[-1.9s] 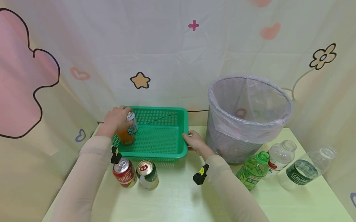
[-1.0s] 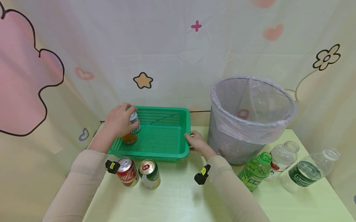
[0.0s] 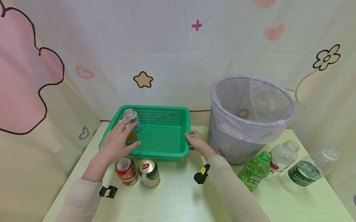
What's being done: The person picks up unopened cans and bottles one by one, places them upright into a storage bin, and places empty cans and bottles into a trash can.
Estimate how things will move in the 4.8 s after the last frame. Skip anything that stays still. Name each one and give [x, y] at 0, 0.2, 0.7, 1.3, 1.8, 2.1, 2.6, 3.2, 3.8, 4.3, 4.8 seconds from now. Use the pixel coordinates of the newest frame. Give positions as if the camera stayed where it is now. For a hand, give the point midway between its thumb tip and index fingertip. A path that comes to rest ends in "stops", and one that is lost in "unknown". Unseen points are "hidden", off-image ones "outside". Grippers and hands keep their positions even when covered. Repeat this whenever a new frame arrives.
left hand: [142, 131] [139, 136] [136, 149] [137, 159] [137, 161] [137, 162] [136, 164] [136, 165] [137, 166] stops

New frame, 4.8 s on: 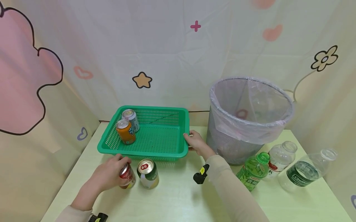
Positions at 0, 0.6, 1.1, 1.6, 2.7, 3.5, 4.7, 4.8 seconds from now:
red soda can: [127, 175] [120, 171] [113, 163] [110, 148] [113, 134] [117, 135] [118, 140] [119, 140]
left hand: [134, 168] [127, 164] [121, 156] [118, 141] [121, 128] [126, 128] [126, 135] [126, 135]

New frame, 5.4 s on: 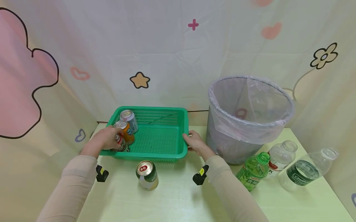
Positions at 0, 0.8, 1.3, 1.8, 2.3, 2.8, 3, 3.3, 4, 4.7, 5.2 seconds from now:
left hand: [127, 139] [128, 138] [128, 138] [128, 137] [129, 134] [138, 137] [143, 139] [148, 144] [156, 155] [158, 167] [157, 171]

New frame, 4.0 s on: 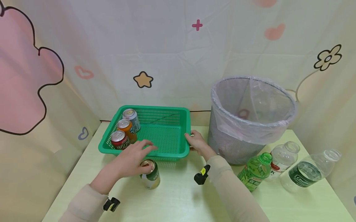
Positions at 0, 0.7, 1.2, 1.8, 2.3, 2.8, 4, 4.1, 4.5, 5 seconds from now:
green and white can with gold top: [150, 175] [150, 175] [152, 175] [152, 175] [152, 175] [152, 175] [149, 178] [149, 178] [145, 171] [138, 163]
left hand: [158, 154] [160, 166] [159, 170] [159, 170] [158, 170] [158, 170] [154, 173] [153, 172] [150, 167] [144, 160]

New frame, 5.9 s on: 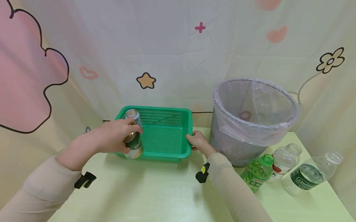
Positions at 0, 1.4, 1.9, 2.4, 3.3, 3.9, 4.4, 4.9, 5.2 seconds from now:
green and white can with gold top: [133, 144] [146, 134] [143, 137] [143, 137] [145, 135] [148, 132] [148, 130] [148, 128] [149, 126]
left hand: [138, 141] [154, 128] [151, 131] [150, 131] [152, 129] [154, 126] [154, 123] [154, 120] [154, 118]

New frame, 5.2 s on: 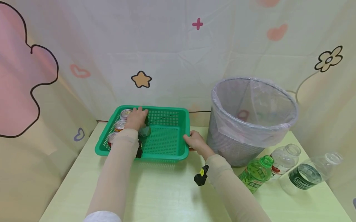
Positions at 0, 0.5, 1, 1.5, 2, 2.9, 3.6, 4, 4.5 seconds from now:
left hand: [150, 118] [151, 117] [151, 116] [151, 116] [151, 116] [151, 113] [158, 121] [161, 128] [164, 136]

